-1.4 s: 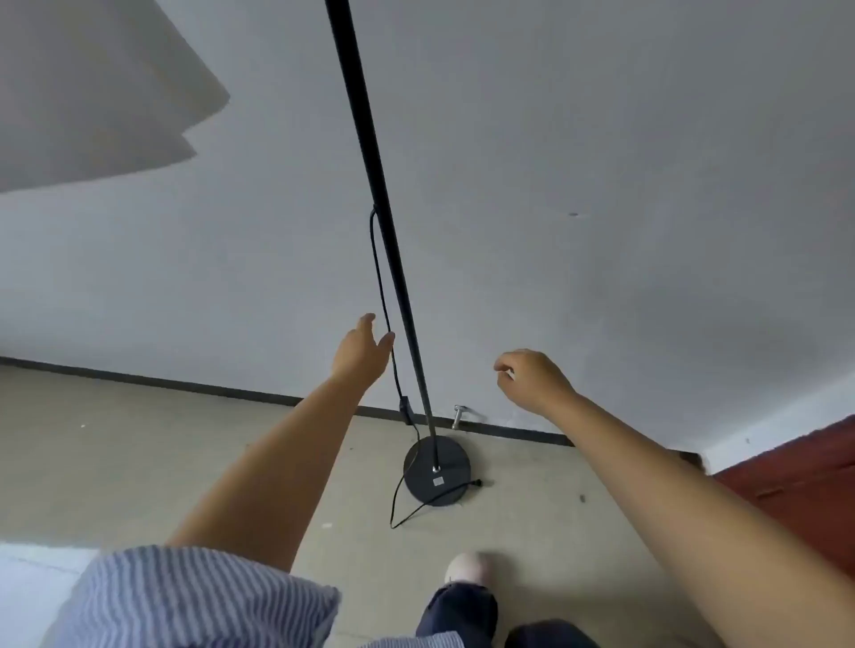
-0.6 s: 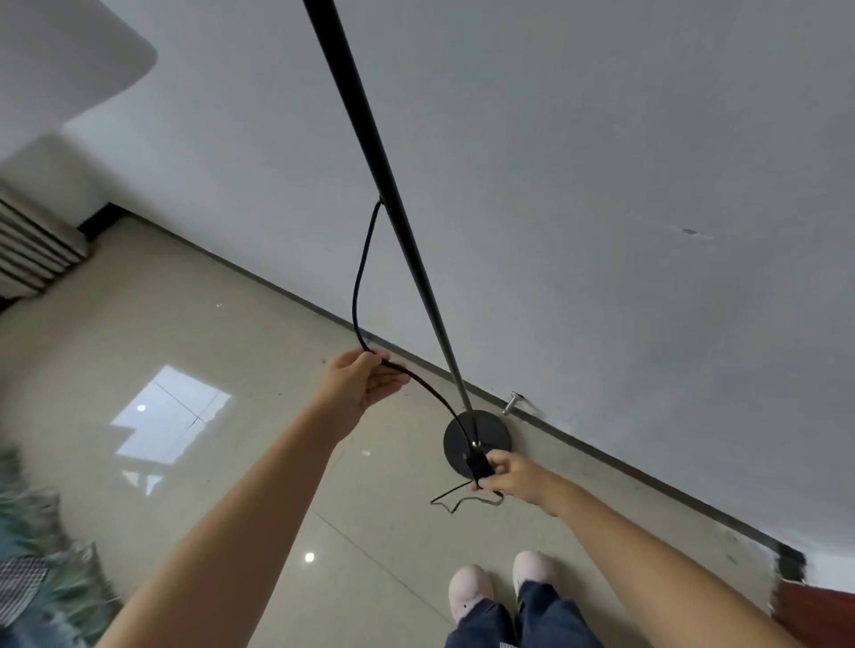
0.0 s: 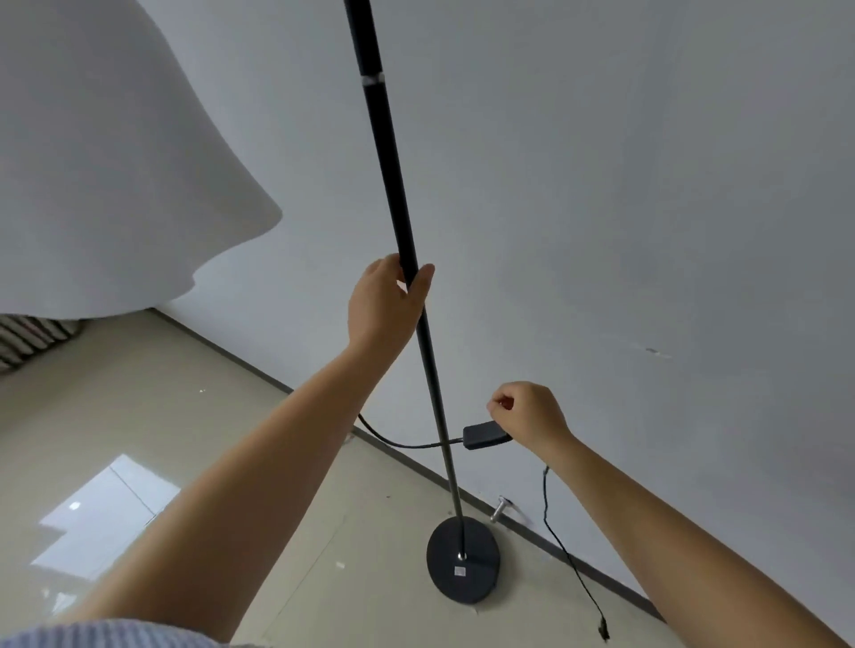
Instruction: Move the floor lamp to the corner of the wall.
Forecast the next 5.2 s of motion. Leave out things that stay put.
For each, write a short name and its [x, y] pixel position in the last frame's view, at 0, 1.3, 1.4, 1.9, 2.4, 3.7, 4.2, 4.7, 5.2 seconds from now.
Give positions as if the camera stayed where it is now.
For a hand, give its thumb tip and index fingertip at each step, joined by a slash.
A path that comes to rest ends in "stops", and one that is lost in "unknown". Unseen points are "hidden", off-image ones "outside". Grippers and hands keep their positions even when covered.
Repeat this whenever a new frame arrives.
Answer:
black floor lamp with white shade: [410, 274] [29, 328] outside outside outside outside outside outside outside
black power cord with inline switch: [485, 434] [189, 452] [135, 449] outside outside outside outside outside outside
left hand: [425, 261]/[418, 269] [6, 302]/outside outside outside outside outside outside outside outside
right hand: [493, 401]/[491, 414] [186, 423]/[188, 419] [135, 418]/[131, 415] outside outside outside outside outside outside

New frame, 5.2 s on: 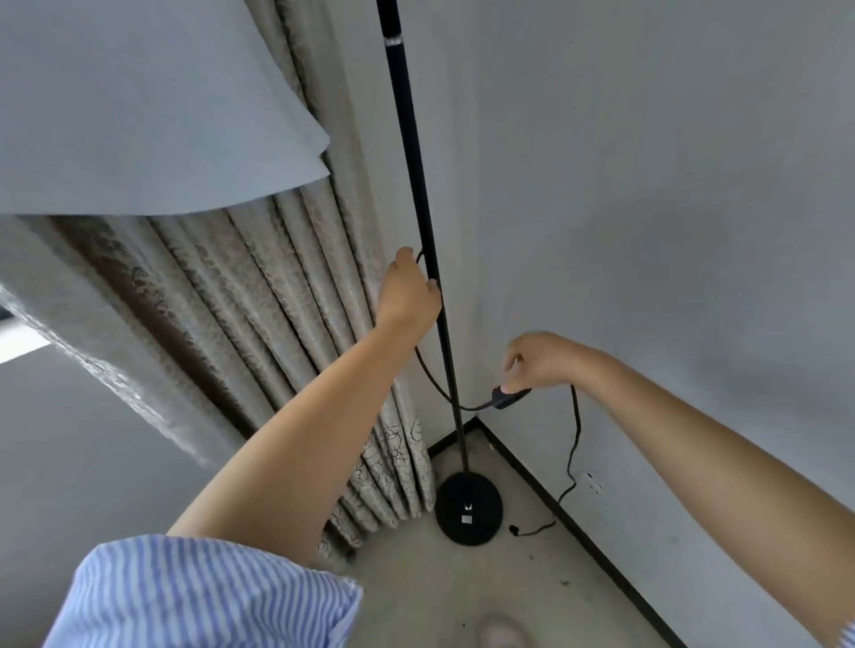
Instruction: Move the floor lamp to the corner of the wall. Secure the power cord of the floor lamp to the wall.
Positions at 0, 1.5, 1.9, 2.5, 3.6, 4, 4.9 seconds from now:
black power cord with inline switch: [509, 395] outside outside [622, 552] [556, 419] stops
left hand: [427, 278]/[407, 252] outside outside [547, 514]/[550, 512] [527, 407]/[535, 407] [526, 407]/[526, 419] [523, 417]/[524, 426]

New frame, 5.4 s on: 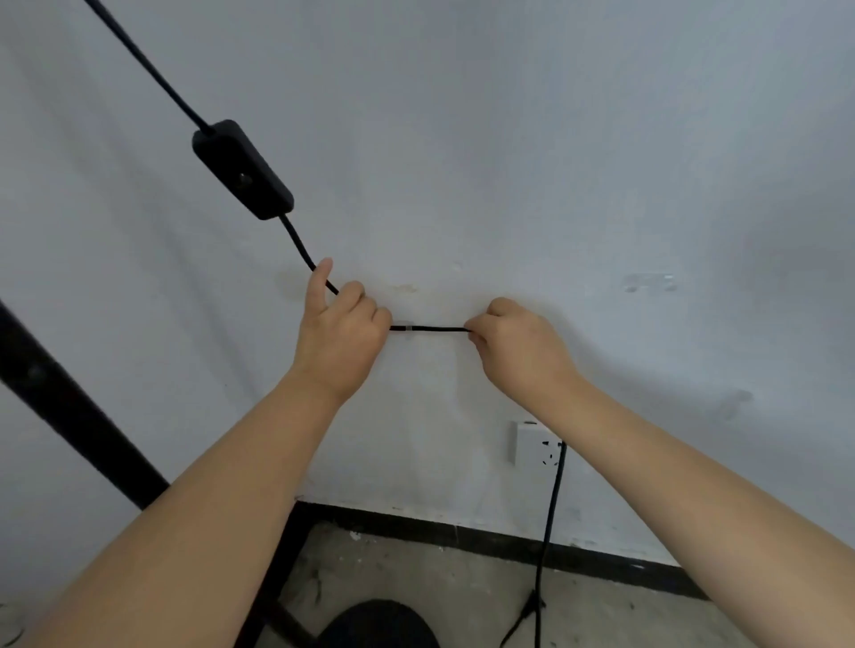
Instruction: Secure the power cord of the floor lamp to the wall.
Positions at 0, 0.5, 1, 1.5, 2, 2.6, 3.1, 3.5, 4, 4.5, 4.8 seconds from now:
black power cord with inline switch: [427, 329] [517, 394] [642, 323] [641, 296] [647, 280] [676, 289] [725, 331] [690, 335] [685, 327] [693, 332] [680, 323]
left hand: [322, 346]/[347, 358] [482, 365]/[482, 363] [578, 321]/[576, 322] [598, 289]/[603, 287] [603, 293]/[624, 278] [560, 324]/[599, 311] [660, 312]/[682, 309] [726, 406]/[721, 413] [717, 393]/[718, 392] [725, 390]/[734, 394] [720, 392]/[738, 396]
right hand: [485, 329]/[474, 329] [561, 422]/[541, 425] [706, 328]/[692, 314] [682, 278]/[670, 248] [676, 262]/[658, 269] [717, 298]/[707, 305] [764, 379]/[759, 377] [755, 472]/[751, 491] [773, 442]/[782, 474] [761, 434]/[790, 483] [717, 455]/[689, 457]

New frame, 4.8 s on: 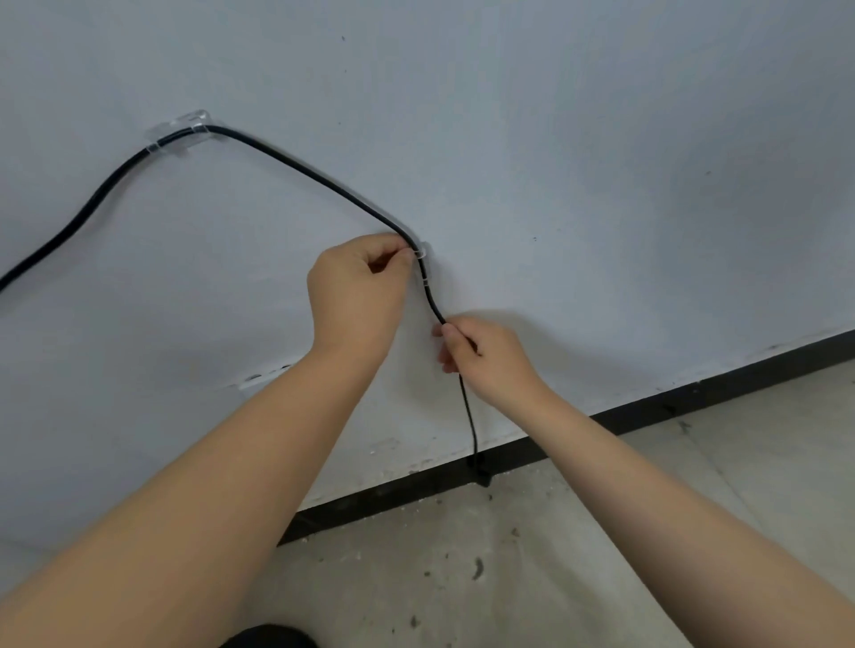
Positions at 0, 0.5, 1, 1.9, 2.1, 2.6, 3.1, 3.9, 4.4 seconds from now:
black power cord with inline switch: [334, 186] [342, 191] [417, 232] [455, 352] [442, 359] [429, 350] [442, 345] [457, 336] [465, 329]
left hand: [397, 250]/[418, 246] [351, 301]/[366, 281] [352, 394]/[365, 378] [367, 557]/[359, 525] [376, 540]/[387, 548] [352, 487]/[365, 496] [362, 468]/[370, 478] [340, 478]/[353, 464] [326, 501]/[323, 474]
right hand: [446, 320]/[430, 334] [441, 344]/[419, 358] [477, 436]/[475, 464] [421, 460]/[417, 471] [397, 472]/[394, 483] [379, 435]/[379, 455] [387, 430]/[391, 451] [403, 430]/[397, 448] [403, 441]/[406, 450]

